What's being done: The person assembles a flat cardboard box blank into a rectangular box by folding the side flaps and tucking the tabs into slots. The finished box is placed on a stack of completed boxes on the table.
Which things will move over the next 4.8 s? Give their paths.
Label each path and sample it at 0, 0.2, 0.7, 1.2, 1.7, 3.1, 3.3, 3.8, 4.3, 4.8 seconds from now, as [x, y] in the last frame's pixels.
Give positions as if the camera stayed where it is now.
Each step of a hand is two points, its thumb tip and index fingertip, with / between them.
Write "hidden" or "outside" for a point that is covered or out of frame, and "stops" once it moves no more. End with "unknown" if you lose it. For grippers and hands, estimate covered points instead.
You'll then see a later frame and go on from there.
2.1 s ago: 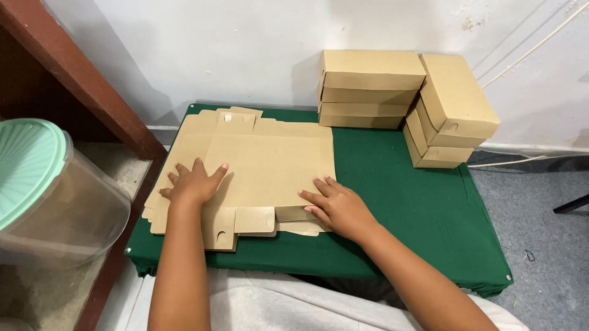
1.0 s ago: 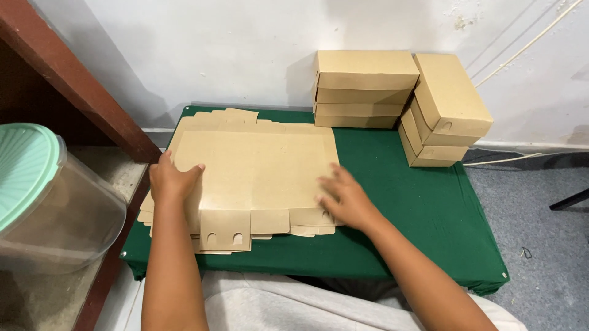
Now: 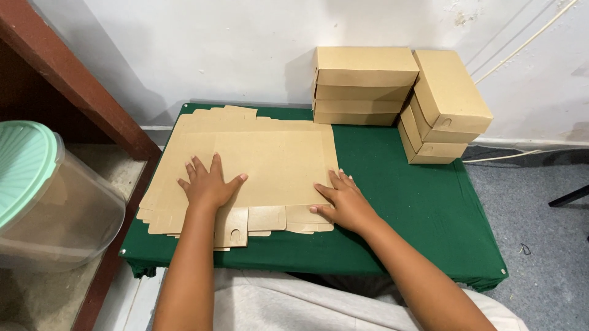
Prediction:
left hand: [243, 174]/[215, 156] [244, 174]/[215, 156] [282, 199]/[270, 164] [290, 196]/[292, 187] [292, 188]/[294, 179] [288, 184]/[295, 176] [286, 184]/[293, 177] [312, 191]/[312, 174] [324, 189]/[322, 184] [316, 186]/[318, 187]
right hand: [310, 209]/[316, 187] [310, 207]/[309, 194] [313, 197]/[308, 190] [313, 189]/[310, 189] [327, 190]/[321, 167] [345, 173]/[342, 165] [345, 180]/[354, 156] [331, 186]/[331, 179] [325, 210]/[325, 185] [331, 166]/[335, 152]

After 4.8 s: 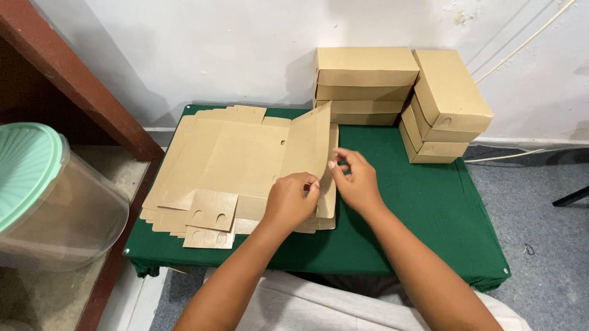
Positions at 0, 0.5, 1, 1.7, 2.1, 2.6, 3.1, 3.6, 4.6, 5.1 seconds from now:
left hand: [316, 184]/[317, 186] [259, 168]/[244, 151] [205, 161]/[187, 160] [197, 157]/[172, 141] [188, 143]/[179, 140] [175, 132]/[169, 126] [178, 139]/[171, 132] [180, 138]/[171, 129] [182, 149]/[194, 158] [161, 132]/[201, 139]
right hand: [331, 164]/[335, 151] [336, 175]/[343, 152] [331, 183]/[321, 167] [333, 182]/[325, 169] [336, 178]/[327, 163] [339, 172]/[332, 155] [334, 172]/[331, 164] [332, 181]/[319, 167] [341, 183]/[328, 170] [338, 178]/[326, 166]

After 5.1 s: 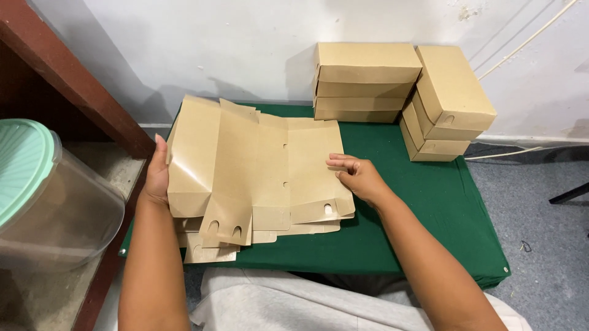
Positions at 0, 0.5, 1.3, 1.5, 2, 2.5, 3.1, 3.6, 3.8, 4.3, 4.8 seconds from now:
brown cardboard box blank: [255, 165] [255, 166] [255, 165] [253, 172] [249, 160] [251, 159] [249, 163] [243, 133] [243, 101] [259, 83] [248, 65]
left hand: [158, 131]/[200, 137] [166, 140]/[182, 154] [153, 174]/[183, 153] [156, 178]/[182, 150] [161, 171]/[175, 144] [152, 158]/[156, 135] [156, 168]/[165, 152] [131, 151]/[141, 131] [90, 145]/[137, 113] [151, 113]/[134, 100] [114, 78]/[111, 76]
right hand: [340, 177]/[327, 165] [347, 173]/[330, 160] [349, 173]/[337, 169] [346, 173]/[337, 168] [348, 161]/[345, 164] [356, 175]/[334, 160] [343, 175]/[330, 165] [357, 111]/[348, 122] [360, 100]/[363, 121] [375, 91]/[369, 107] [356, 92]/[351, 88]

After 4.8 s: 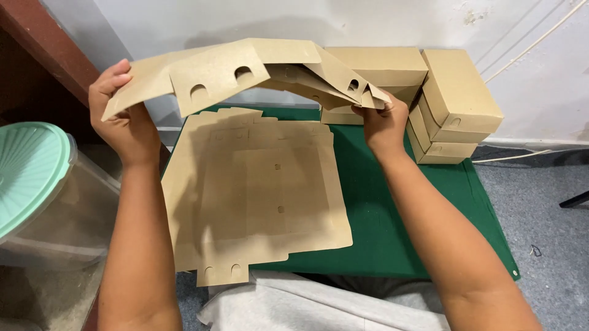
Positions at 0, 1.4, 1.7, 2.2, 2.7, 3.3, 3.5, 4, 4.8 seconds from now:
brown cardboard box blank: [258, 69] [254, 171] [260, 184] [262, 185] [262, 185] [262, 188] [264, 188] [265, 190] [290, 180]
flat brown cardboard blanks: hidden [206, 75] [227, 112] [212, 164] stops
left hand: [131, 81]/[129, 80] [169, 123]/[156, 109] [180, 158]/[168, 142] [178, 151]/[179, 147] [217, 181]/[206, 149] [221, 174]/[221, 147] [215, 157]/[199, 133] [213, 138]/[201, 127] [295, 122]/[299, 122]
right hand: [362, 94]/[357, 90] [339, 133]/[340, 122] [338, 166]/[343, 155] [337, 162]/[333, 157] [334, 171]/[332, 140] [326, 178]/[316, 165] [335, 170]/[317, 156] [342, 168]/[328, 152] [343, 164]/[328, 147]

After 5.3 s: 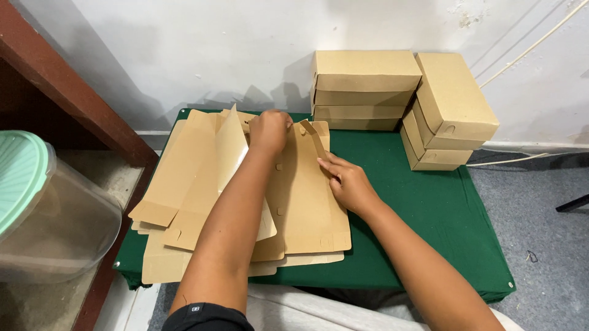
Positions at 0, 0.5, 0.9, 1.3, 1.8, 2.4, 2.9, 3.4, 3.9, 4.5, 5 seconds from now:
brown cardboard box blank: [281, 190] [277, 193] [263, 197] [301, 198] [308, 196] [316, 194] [318, 191] [319, 190] [315, 197] [315, 204] [315, 207]
flat brown cardboard blanks: [198, 175] [198, 175] [198, 175] [198, 175] [212, 188] [209, 192] [200, 192] stops
left hand: [282, 127]/[287, 129] [282, 113]/[285, 102] [181, 160]/[179, 138] [205, 170]/[205, 160] [215, 191]/[210, 174] [224, 198]/[203, 173] [225, 182]/[214, 168] [256, 156]/[247, 133] [238, 163]/[229, 136] [242, 152]/[243, 143] [243, 149]/[247, 136]
right hand: [335, 177]/[318, 161] [343, 181]/[329, 163] [345, 173]/[338, 153] [390, 180]/[379, 160] [397, 186]/[389, 172] [407, 185]/[400, 169] [401, 179]/[394, 164] [404, 178]/[396, 164] [398, 177]/[397, 156] [401, 175]/[403, 152] [395, 176]/[387, 160]

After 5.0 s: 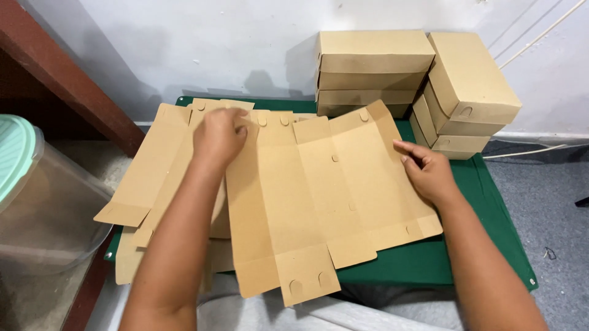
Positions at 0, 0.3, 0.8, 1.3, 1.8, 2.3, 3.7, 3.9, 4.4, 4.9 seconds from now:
brown cardboard box blank: [318, 193] [322, 179] [312, 183] [316, 170] [306, 177] [306, 173] [314, 129] stops
left hand: [241, 130]/[245, 116] [229, 145]/[231, 137] [268, 208]/[256, 180] [310, 237]/[305, 216] [301, 250]/[304, 232] [248, 154]/[236, 140] [358, 175]/[360, 156] [347, 160]/[351, 156] [378, 159]/[374, 159] [369, 150]/[363, 150]
right hand: [405, 160]/[396, 142] [402, 117]/[384, 107] [314, 192]/[312, 171] [314, 264]/[308, 217] [361, 241]/[327, 231] [363, 241]/[329, 228] [359, 182]/[356, 161] [387, 146]/[378, 141] [405, 135]/[396, 140] [391, 158]/[398, 140]

